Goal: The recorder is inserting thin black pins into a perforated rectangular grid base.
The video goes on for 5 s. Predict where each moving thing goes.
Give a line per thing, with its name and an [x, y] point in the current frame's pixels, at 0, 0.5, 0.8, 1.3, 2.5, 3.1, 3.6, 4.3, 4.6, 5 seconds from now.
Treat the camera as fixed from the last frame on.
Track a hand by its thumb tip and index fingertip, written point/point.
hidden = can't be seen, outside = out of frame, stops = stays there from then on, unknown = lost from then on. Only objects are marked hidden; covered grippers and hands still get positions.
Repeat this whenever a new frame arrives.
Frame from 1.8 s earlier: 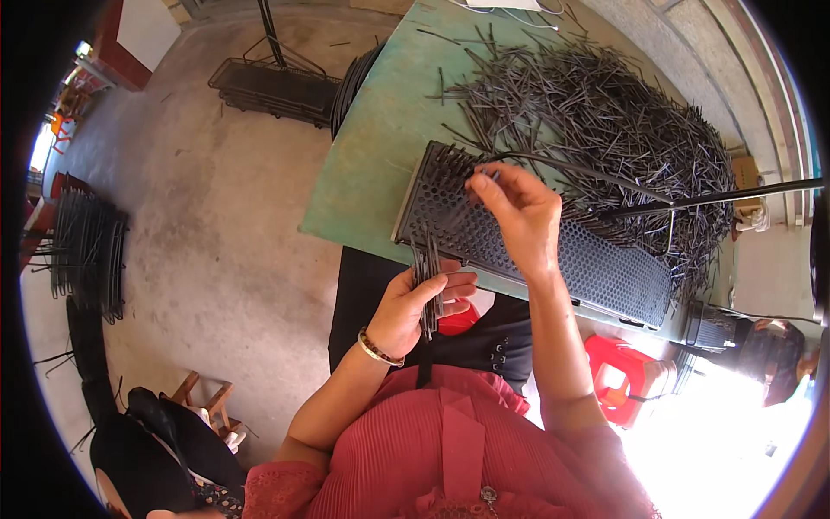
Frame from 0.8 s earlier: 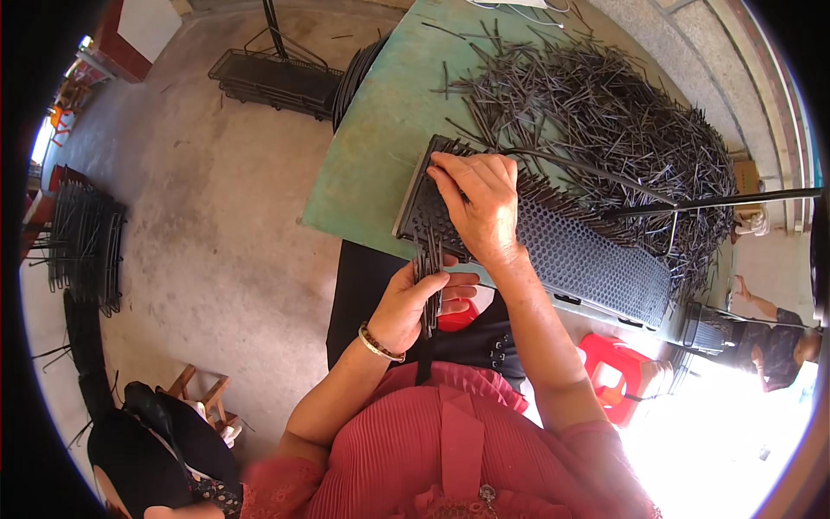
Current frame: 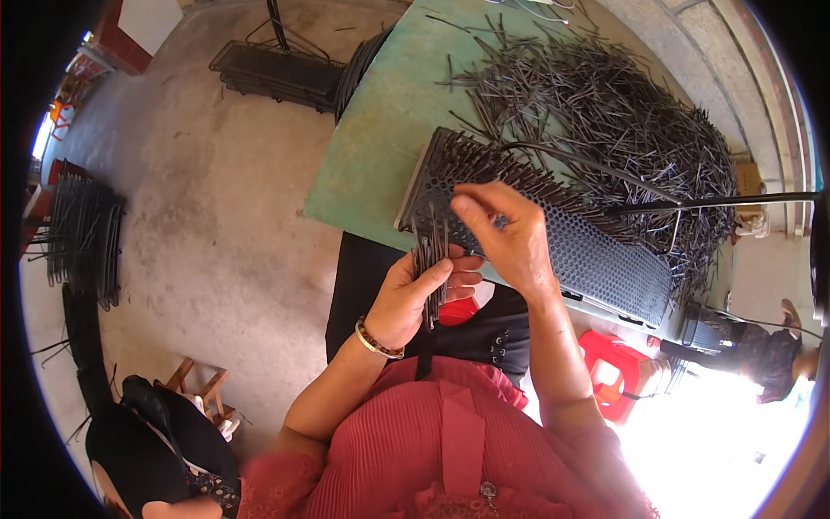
right hand: [460, 207]/[461, 194] [493, 185]/[494, 175] [473, 158]/[484, 144] [463, 167]/[475, 143] [450, 246]/[459, 231] [519, 173]/[520, 169] [506, 171]/[515, 163] [483, 178]/[492, 168] [492, 174]/[499, 166] [484, 177]/[487, 164]

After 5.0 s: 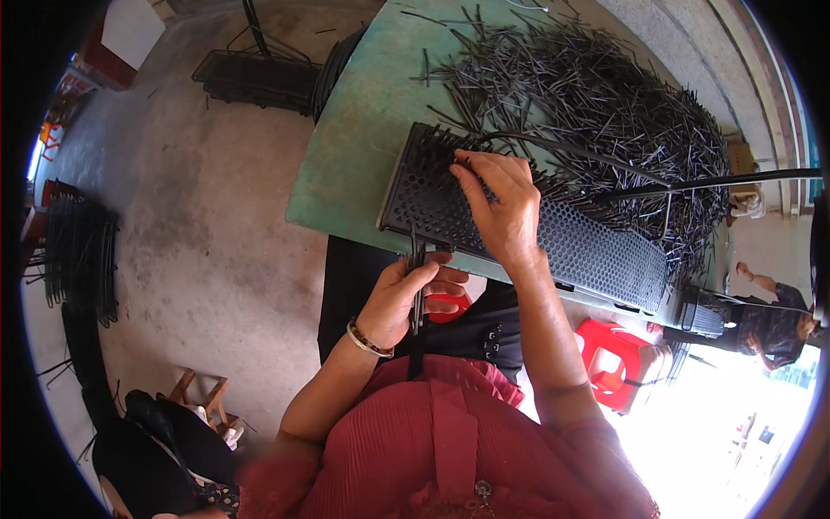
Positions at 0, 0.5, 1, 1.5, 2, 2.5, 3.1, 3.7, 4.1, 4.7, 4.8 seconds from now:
bundle of thin black pins: [418, 276] [419, 279] [416, 277] [330, 159] [328, 192] [421, 276] [428, 266] [434, 271] stops
left hand: [432, 261]/[451, 258] [432, 263]/[452, 260] [428, 258]/[446, 260] [340, 151]/[350, 142] [336, 186]/[349, 179] [428, 276]/[447, 273] [434, 272]/[453, 267] [445, 268]/[463, 266] [441, 268]/[461, 267] unknown
right hand: [462, 171]/[464, 157] [458, 169]/[459, 156] [455, 173]/[457, 161] [498, 168]/[514, 141] [487, 169]/[501, 149] [474, 177]/[480, 160] [447, 245]/[454, 229] [508, 169]/[517, 156] [503, 172]/[517, 161] [495, 177]/[502, 163] [494, 179]/[497, 166]

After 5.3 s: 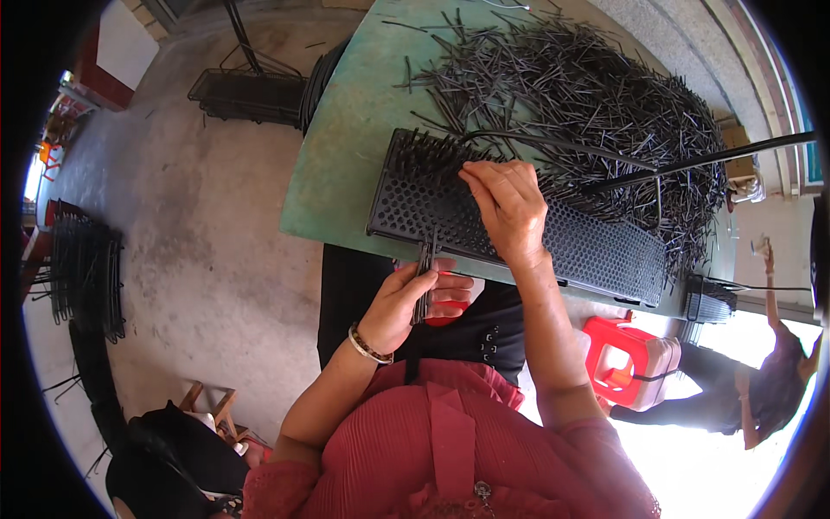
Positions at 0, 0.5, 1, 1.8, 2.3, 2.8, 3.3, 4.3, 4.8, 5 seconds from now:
bundle of thin black pins: [425, 275] [422, 272] [416, 281] [416, 281] [419, 282] [420, 282] [419, 282] [420, 270] [410, 267] [393, 262]
left hand: [431, 271]/[454, 262] [429, 269]/[450, 264] [425, 268]/[449, 261] [419, 277]/[443, 262] [423, 279]/[447, 263] [424, 277]/[448, 264] [425, 277]/[449, 265] [424, 268]/[447, 267] [417, 272]/[445, 269] [401, 262]/[428, 256]
right hand: [470, 179]/[472, 168] [458, 201]/[469, 185] [476, 200]/[470, 199] [466, 176]/[471, 160] [464, 180]/[467, 164] [467, 179]/[465, 163] [457, 182]/[451, 164] [468, 183]/[466, 168] [421, 256]/[425, 257] [440, 195]/[440, 186]

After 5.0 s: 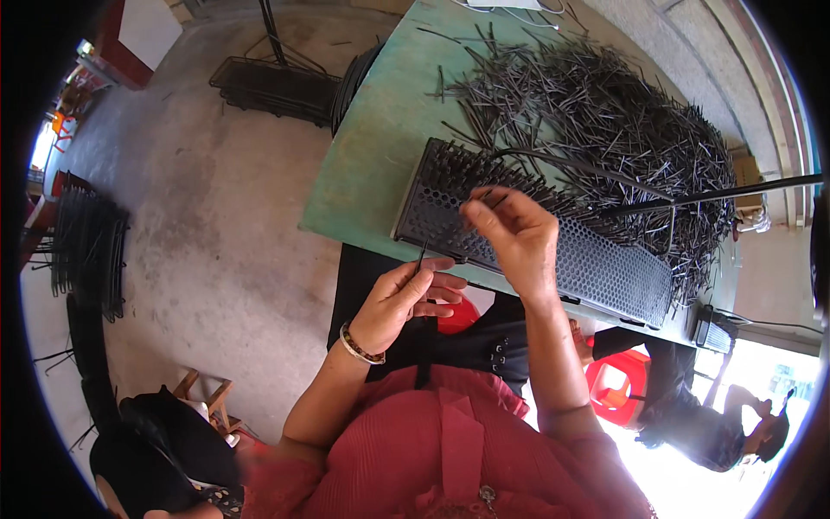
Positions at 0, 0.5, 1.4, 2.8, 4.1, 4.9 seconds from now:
right hand: [473, 207]/[473, 198] [447, 173]/[452, 159] [446, 185]/[448, 170] [458, 155]/[443, 148] [441, 158]/[426, 143] [461, 166]/[460, 154]

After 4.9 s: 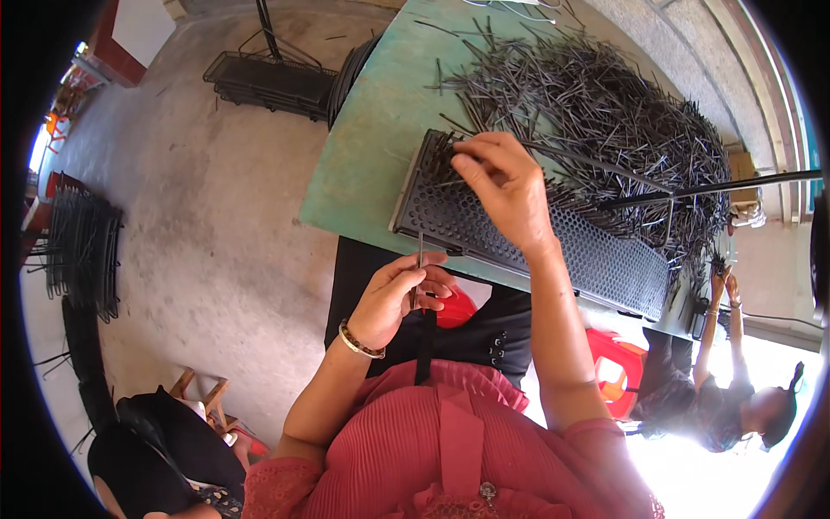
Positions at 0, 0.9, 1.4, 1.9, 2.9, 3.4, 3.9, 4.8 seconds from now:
bundle of thin black pins: hidden [346, 183] [447, 259] [490, 217] [450, 163] [444, 167] hidden hidden
right hand: [462, 157]/[461, 146] [469, 251]/[466, 239] [452, 268]/[449, 265] [493, 225]/[489, 214] [446, 170]/[454, 160] [446, 175]/[450, 164] [484, 191]/[488, 179] [641, 286]/[645, 278]

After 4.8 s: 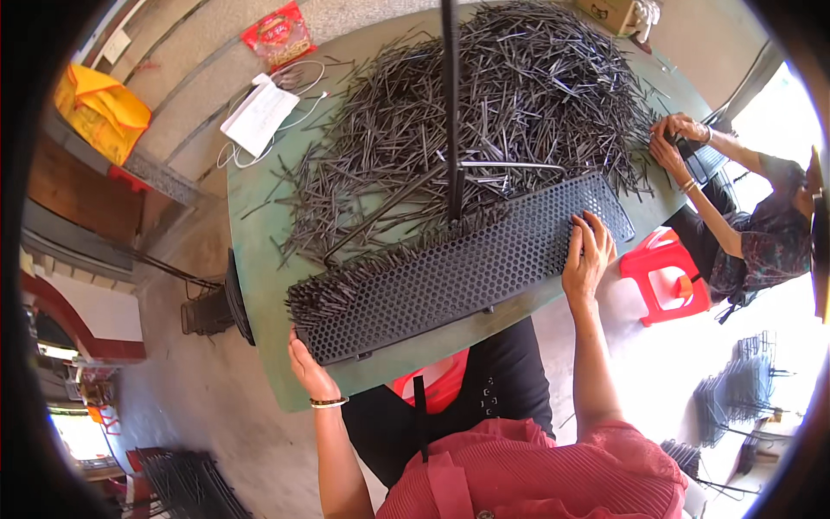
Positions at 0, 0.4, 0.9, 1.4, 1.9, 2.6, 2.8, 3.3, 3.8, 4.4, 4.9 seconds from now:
handful of loose black pins: hidden hidden [457, 115] [448, 119] [444, 124] [428, 133] [402, 145] [364, 152] [364, 170] [359, 160] [401, 147]
left hand: [292, 342]/[294, 325] [258, 292]/[255, 279] [473, 165]/[451, 100] [461, 150]/[440, 102] [469, 157]/[438, 109] [428, 157]/[423, 113] [399, 170]/[407, 130] [377, 187]/[376, 134] [373, 200]/[373, 161] [356, 186]/[361, 159] [411, 197]/[408, 165]
right hand: [578, 234]/[578, 221] [563, 288]/[564, 280] [486, 349]/[498, 334] [485, 351]/[495, 335] [486, 348]/[494, 333] [486, 346]/[493, 332] [486, 345]/[493, 331] [495, 337]/[500, 325] stops

